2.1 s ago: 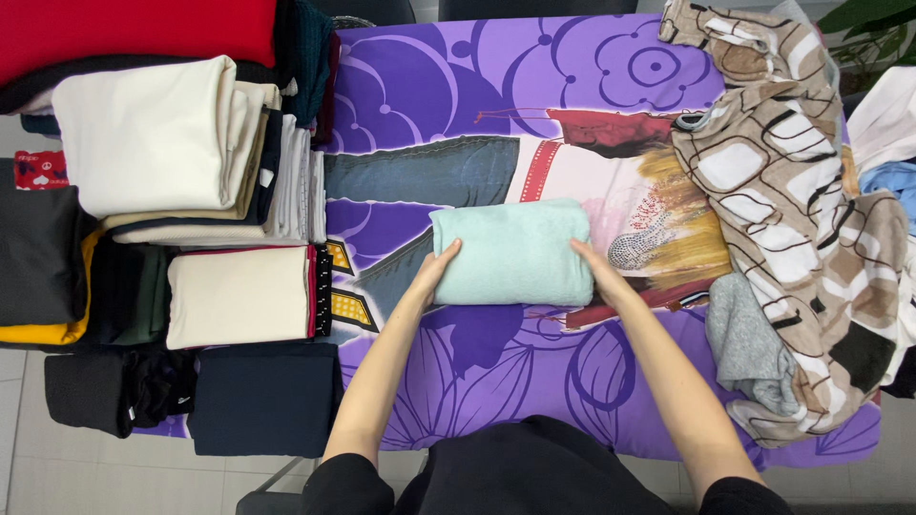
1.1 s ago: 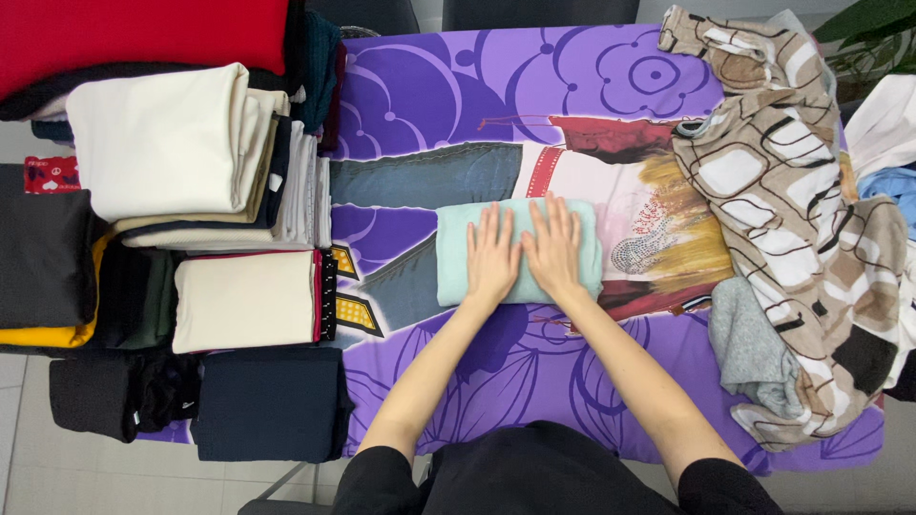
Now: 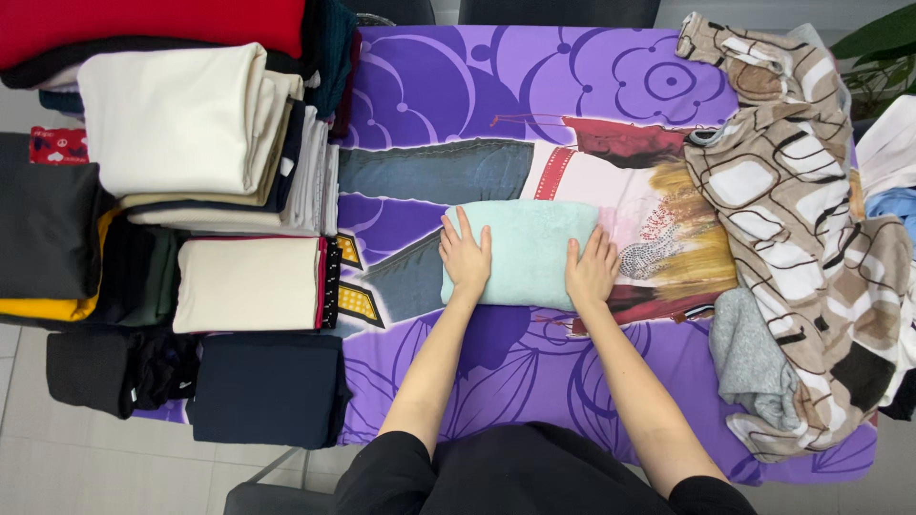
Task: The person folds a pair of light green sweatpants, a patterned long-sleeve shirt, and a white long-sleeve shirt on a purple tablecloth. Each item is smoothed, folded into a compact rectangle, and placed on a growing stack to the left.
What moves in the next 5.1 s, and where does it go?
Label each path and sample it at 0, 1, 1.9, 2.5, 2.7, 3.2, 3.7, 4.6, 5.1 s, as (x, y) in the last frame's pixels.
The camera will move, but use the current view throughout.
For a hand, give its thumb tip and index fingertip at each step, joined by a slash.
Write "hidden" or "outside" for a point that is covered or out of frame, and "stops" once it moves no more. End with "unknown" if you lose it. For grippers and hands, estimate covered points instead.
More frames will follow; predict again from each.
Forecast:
folded light green sweatpants: (521, 253) (415, 283) (239, 287) (229, 286) stops
beige patterned long-sleeve shirt: (799, 236) (799, 236) (799, 236) (799, 236) (799, 236) (820, 198) (871, 218) (604, 303) (577, 302)
left hand: (491, 230)/(460, 209) (353, 282)/(345, 273) (164, 282)/(149, 289) (363, 288)/(363, 274) (442, 296)/(447, 285) (459, 307)/(468, 296) (473, 310)/(477, 298) (389, 239)/(403, 224) (248, 175)/(244, 167)
right hand: (572, 243)/(600, 228) (489, 296)/(492, 276) (300, 298)/(330, 275) (503, 276)/(503, 252) (655, 264)/(677, 246) (881, 269)/(907, 257) outside (722, 286)/(726, 224) (857, 264)/(836, 247)

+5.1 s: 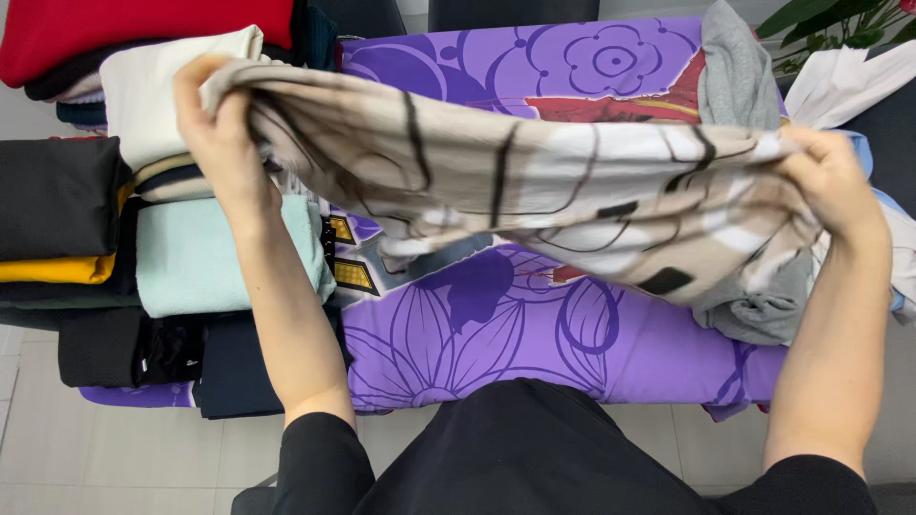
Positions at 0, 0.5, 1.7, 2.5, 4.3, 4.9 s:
beige patterned long-sleeve shirt: (530, 186) (567, 240) (544, 191) (550, 155) (530, 54) (536, 36)
left hand: (251, 93)/(248, 84) (520, 173)/(542, 163) (532, 104)/(504, 117) (375, 90)/(334, 52) outside unknown
right hand: (773, 165)/(755, 155) (504, 271)/(509, 280) (473, 251)/(521, 213) (748, 82)/outside unknown

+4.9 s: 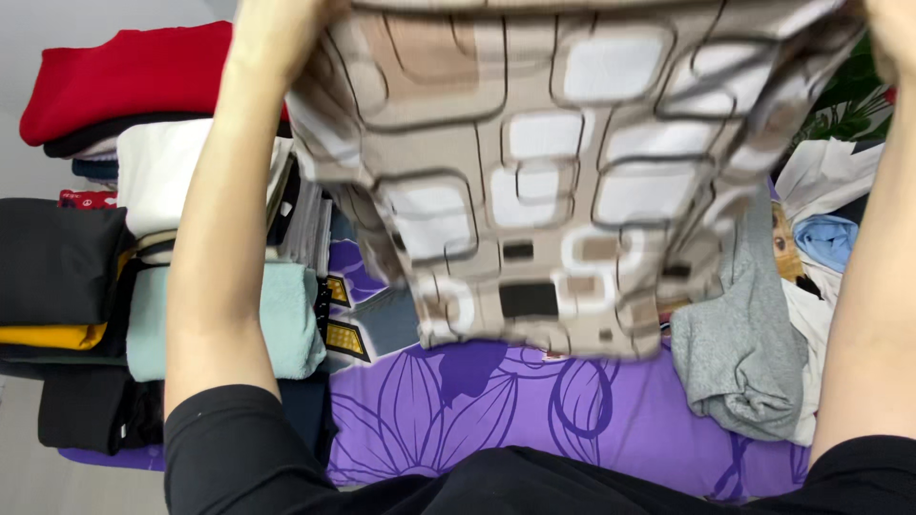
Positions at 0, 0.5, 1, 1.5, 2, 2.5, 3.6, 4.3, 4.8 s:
beige patterned long-sleeve shirt: (547, 128) (553, 116) (513, 246) (511, 261) (509, 283) (510, 289) stops

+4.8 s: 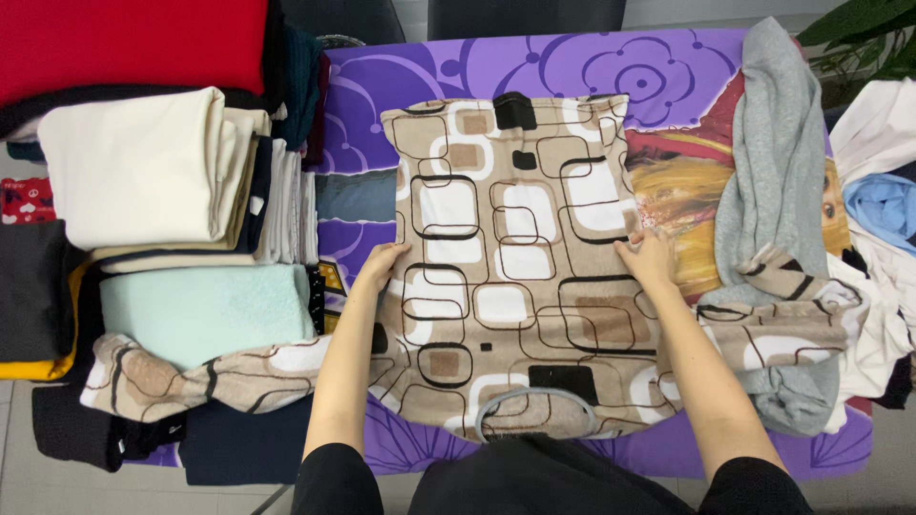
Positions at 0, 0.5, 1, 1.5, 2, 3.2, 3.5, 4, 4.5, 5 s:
beige patterned long-sleeve shirt: (518, 269) (519, 271) (518, 270) (517, 255) (517, 252) (518, 247) (520, 253) stops
left hand: (416, 243)/(411, 247) (410, 190)/(404, 200) (405, 130)/(388, 112) (385, 116)/(385, 103) (394, 124)/(399, 116) (420, 149)/(414, 103) (502, 173)/(494, 143) (496, 201)/(486, 171) (432, 211)/(408, 187) (475, 265)/(458, 233)
right hand: (617, 246)/(635, 246) (627, 200)/(627, 195) (592, 146)/(596, 115) (629, 106)/(643, 99) (638, 97)/(647, 67) (587, 139)/(617, 93) (528, 177)/(535, 149) (526, 199)/(536, 172) (606, 198)/(621, 172) (558, 265)/(566, 239)

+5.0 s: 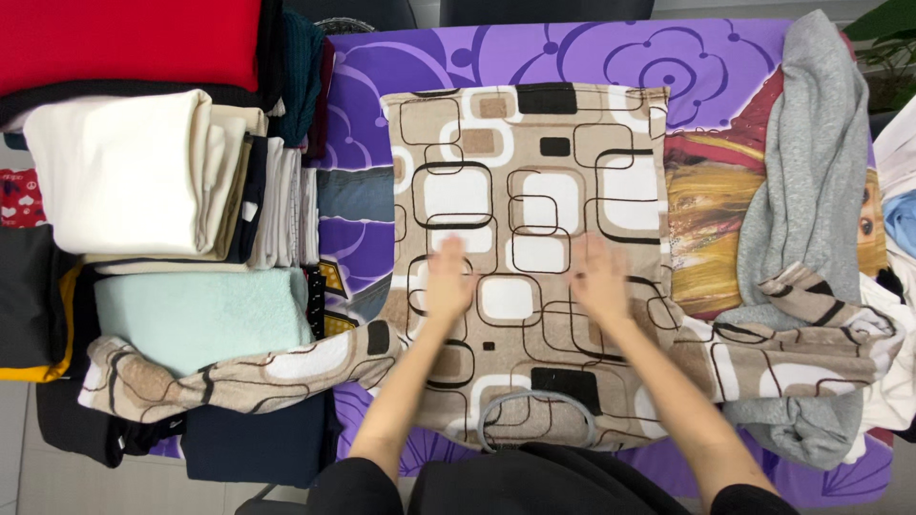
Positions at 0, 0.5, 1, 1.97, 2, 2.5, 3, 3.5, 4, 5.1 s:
beige patterned long-sleeve shirt: (530, 262) (530, 254) (528, 247) (527, 246) (527, 244) (525, 247) (521, 260) (521, 267) (515, 272) (473, 274)
left hand: (478, 270)/(462, 236) (533, 319)/(520, 282) (432, 307)/(407, 279) (505, 385)/(497, 350) (513, 391)/(506, 355) (434, 400)/(412, 370) (605, 342)/(634, 316) (682, 359)/(710, 325) (671, 381)/(695, 354) (415, 380)/(436, 365)
right hand: (565, 273)/(575, 246) (526, 316)/(529, 282) (631, 308)/(652, 282) (558, 373)/(567, 342) (555, 376)/(563, 344) (637, 393)/(658, 366) (670, 234)/(664, 220) (651, 154)/(640, 137) (645, 118)/(631, 100) (426, 126)/(415, 107)

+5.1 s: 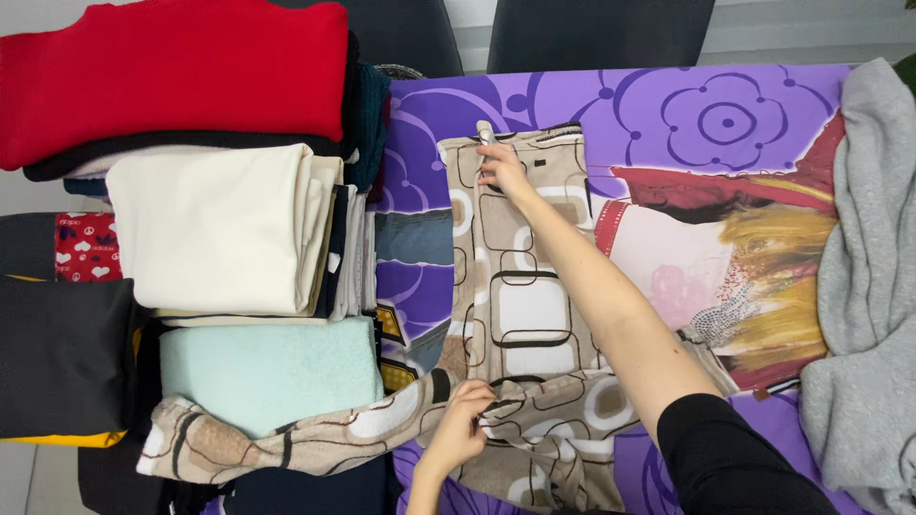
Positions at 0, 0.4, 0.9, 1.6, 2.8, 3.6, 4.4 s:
beige patterned long-sleeve shirt: (527, 315) (531, 313) (527, 319) (520, 302) (531, 352) (530, 351) (519, 329)
left hand: (479, 431)/(500, 415) (466, 415)/(477, 396) (408, 424)/(416, 384) (193, 387)/(168, 409) (645, 377)/(635, 342) (250, 401)/(251, 359) (120, 467)/(123, 416)
right hand: (484, 167)/(472, 149) (449, 189)/(462, 164) (592, 275)/(584, 252) (674, 349)/(687, 347) (639, 349)/(644, 337) (559, 369)/(553, 365) (501, 436)/(489, 400)

